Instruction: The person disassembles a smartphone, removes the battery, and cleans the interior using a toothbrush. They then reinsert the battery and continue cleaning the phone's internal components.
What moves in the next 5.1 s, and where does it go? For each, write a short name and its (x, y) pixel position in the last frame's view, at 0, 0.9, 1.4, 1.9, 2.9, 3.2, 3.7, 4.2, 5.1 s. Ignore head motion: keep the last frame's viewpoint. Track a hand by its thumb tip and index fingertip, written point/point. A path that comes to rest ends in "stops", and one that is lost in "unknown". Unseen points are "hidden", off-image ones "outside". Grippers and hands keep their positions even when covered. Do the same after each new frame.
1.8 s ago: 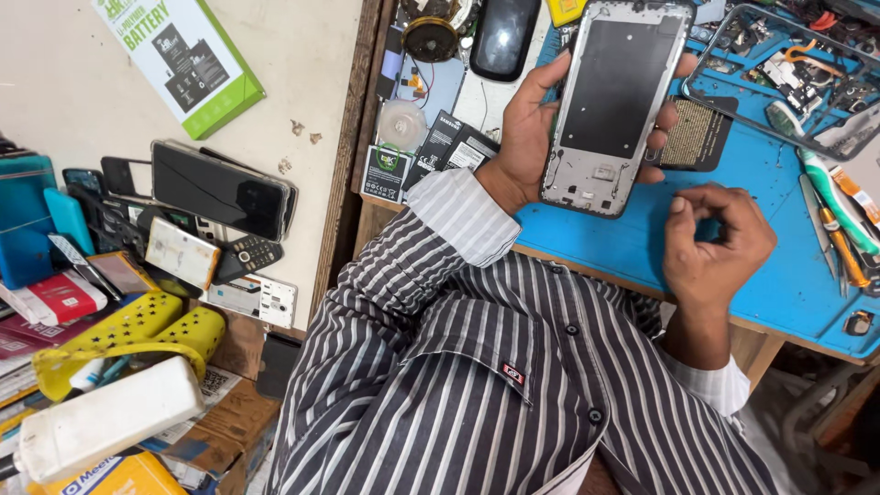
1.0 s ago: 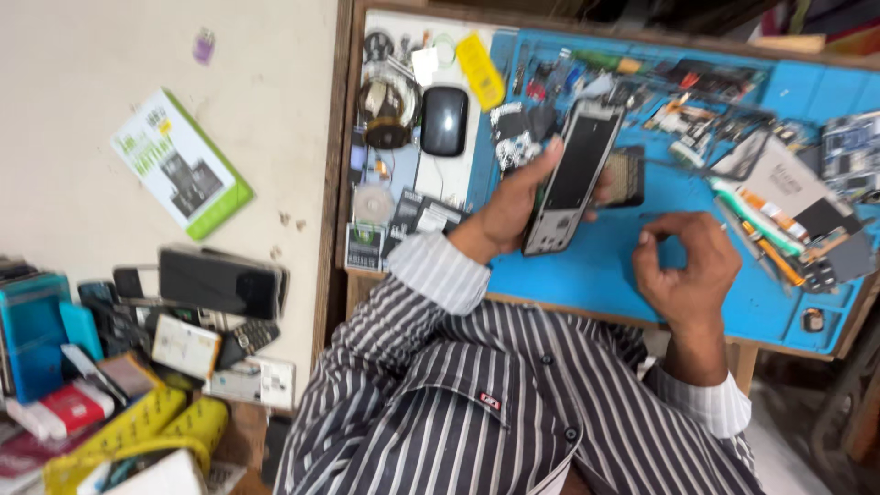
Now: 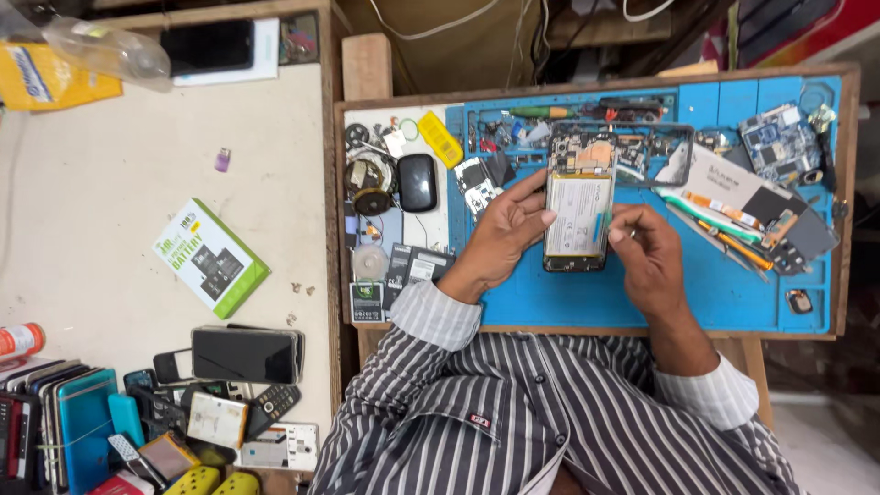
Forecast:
smartphone chassis: (579, 197) (574, 219) (579, 225) (564, 231) (530, 185) (539, 186) stops
left hand: (553, 214)/(553, 167) (552, 218)/(544, 163) (564, 222)/(564, 186) (579, 245)/(566, 226) (496, 212)/(558, 173) (517, 222)/(571, 173) (525, 189)/(573, 173) (489, 170)/(567, 163) (498, 177)/(570, 173)
right hand: (613, 229)/(612, 229) (649, 227)/(649, 222) (632, 206)/(639, 200) (580, 204)/(581, 204) (601, 237)/(608, 232) (607, 239)/(613, 234) (607, 239)/(613, 234) (608, 241)/(613, 234) (625, 242)/(629, 239)

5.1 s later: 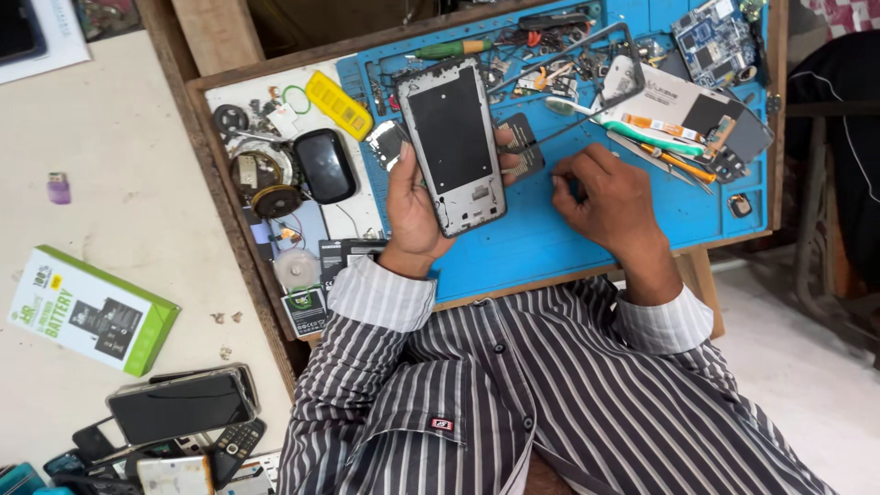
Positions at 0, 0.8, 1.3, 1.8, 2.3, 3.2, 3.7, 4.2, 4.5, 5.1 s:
smartphone chassis: (451, 147) (436, 140) (419, 138) (439, 141) (414, 138) (397, 138) (440, 139) (464, 150) (465, 149) (392, 140)
green and white toothbrush: (626, 129) (626, 129) (632, 144) (604, 146) (472, 216) (556, 146) (513, 128) (524, 106) (491, 131) (521, 208)
left hand: (403, 140)/(483, 119) (385, 141)/(459, 116) (370, 143)/(440, 104) (375, 131)/(461, 101) (352, 143)/(426, 91) (333, 146)/(408, 91) (386, 134)/(459, 93) (474, 177)/(483, 108) (476, 174)/(485, 112) (421, 155)/(412, 82)
right hand: (557, 179)/(561, 176) (602, 160)/(591, 148) (652, 160)/(663, 149) (619, 168)/(615, 133) (498, 237)/(465, 213) (568, 174)/(557, 147) (534, 158)/(516, 128) (548, 127)/(529, 103) (522, 152)/(499, 130) (544, 227)/(523, 200)

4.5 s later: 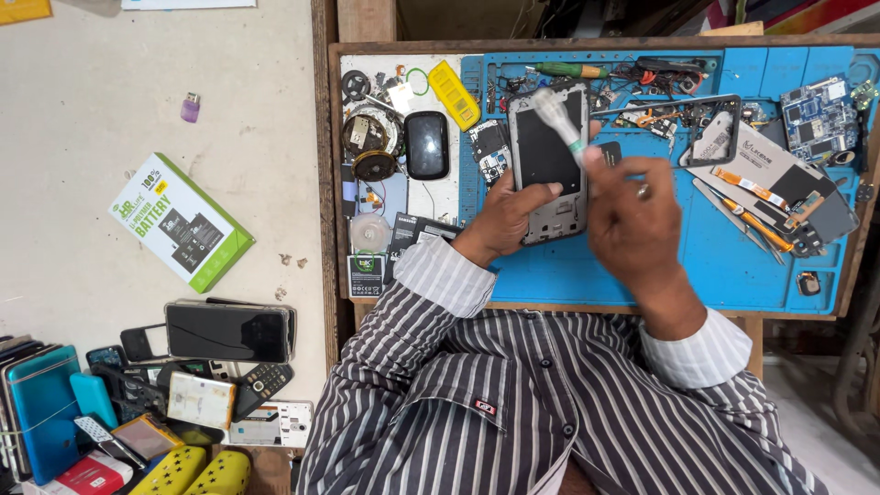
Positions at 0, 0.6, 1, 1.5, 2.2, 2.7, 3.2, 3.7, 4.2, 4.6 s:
smartphone chassis: (549, 165) (488, 139) (483, 135) (486, 137) (500, 146) (501, 144) (509, 144) (508, 137) (501, 141) (498, 142)
green and white toothbrush: (582, 153) (585, 234) (561, 245) (723, 235) (795, 144) (811, 143) (805, 151) (798, 154) stops
silver display panel with orange flex cable: (760, 170) (760, 170) (760, 170) (760, 170) (760, 170) (758, 166) (752, 150) stops
left hand: (554, 190)/(576, 135) (513, 158)/(519, 92) (506, 151)/(498, 85) (504, 162)/(499, 90) (520, 171)/(524, 107) (523, 170)/(524, 109) (505, 149)/(534, 106) (446, 135)/(533, 107) (445, 139)/(523, 110) (443, 139)/(520, 109)
right hand: (606, 178)/(594, 151) (602, 258)/(591, 225) (585, 263)/(572, 234) (722, 254)/(733, 224) (727, 220)/(785, 174) (741, 209)/(809, 180) (745, 220)/(802, 186) (645, 216)/(645, 205) (594, 230)/(600, 221) (630, 216)/(639, 212)

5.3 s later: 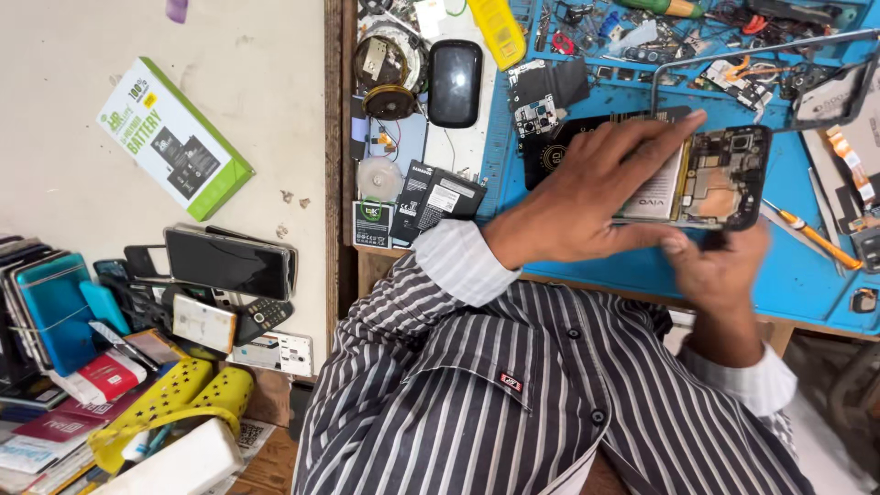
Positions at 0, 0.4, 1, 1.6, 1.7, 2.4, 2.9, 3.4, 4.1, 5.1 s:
smartphone chassis: (681, 176) (686, 148) (672, 147) (670, 136) (672, 134) (659, 137) (669, 131) (653, 130) (655, 121) (679, 126)
white phone battery: (643, 186) (654, 171) (659, 171) (660, 171) (662, 171) (657, 174) (664, 174) (653, 168) (650, 149) (665, 149)
left hand: (673, 245)/(678, 121) (642, 207)/(638, 115) (625, 169)/(637, 117) (612, 169)/(632, 108) (614, 172)/(634, 105) (628, 162)/(630, 97) (634, 147)/(621, 129) (627, 133)/(618, 141) (622, 129)/(619, 131) (630, 165)/(627, 128)
right hand: (666, 233)/(693, 181) (638, 207)/(678, 142) (660, 185)/(727, 134) (699, 176)/(713, 177) (701, 178)/(715, 176) (681, 183)/(707, 147) (694, 176)/(711, 143) (679, 178)/(682, 159) (633, 202)/(680, 143) (634, 200)/(681, 143)

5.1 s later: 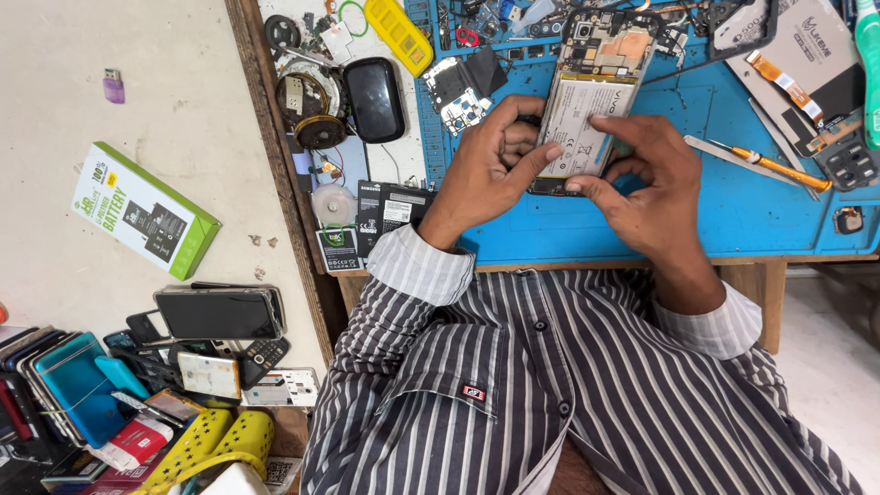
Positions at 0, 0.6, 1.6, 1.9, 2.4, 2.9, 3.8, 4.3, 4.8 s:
smartphone chassis: (591, 103) (588, 97) (607, 122) (611, 122) (616, 127) (631, 120) (511, 132) (488, 124) (492, 132)
white phone battery: (584, 128) (590, 118) (635, 154) (651, 157) (665, 163) (675, 150) (576, 174) (553, 205) (553, 205)
left hand: (555, 150)/(547, 114) (556, 144)/(550, 97) (577, 174)/(573, 133) (585, 180)/(578, 137) (588, 188)/(586, 137) (592, 181)/(587, 133) (476, 155)/(545, 80) (444, 150)/(521, 69) (434, 128)/(525, 69)
right hand: (567, 182)/(595, 120) (607, 157)/(625, 105) (645, 108)/(659, 95) (646, 101)/(654, 92) (647, 107)/(661, 102) (668, 118)/(711, 96) (653, 145)/(683, 149) (626, 187)/(647, 166) (553, 202)/(557, 197)

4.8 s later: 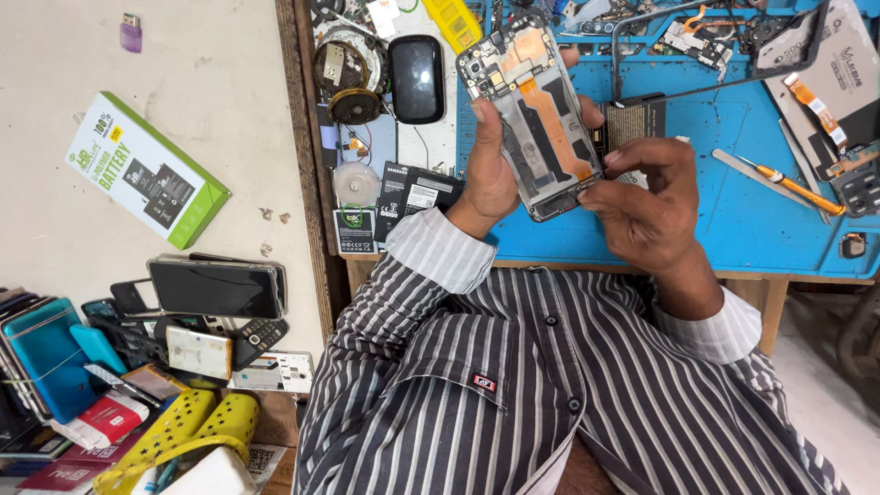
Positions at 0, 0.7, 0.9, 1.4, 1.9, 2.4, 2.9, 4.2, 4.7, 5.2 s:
smartphone chassis: (531, 121) (541, 118) (535, 115) (547, 119) (576, 126) (576, 124) (584, 130) (574, 138) (580, 140) (581, 142)
left hand: (475, 109)/(570, 60) (563, 131)/(580, 67) (552, 117)/(576, 55) (569, 137)/(585, 66) (566, 181)/(581, 110) (577, 140)/(592, 115) (586, 157)/(602, 121) (576, 161)/(606, 106) (583, 161)/(598, 153) (582, 164)/(596, 154)
right hand: (578, 199)/(585, 194) (576, 198)/(579, 179) (573, 188)/(574, 183) (583, 172)/(619, 154) (632, 147)/(639, 138) (632, 147)/(640, 138) (641, 147)/(646, 137) (652, 163)/(650, 160) (645, 182)/(628, 172) (650, 186)/(629, 175)

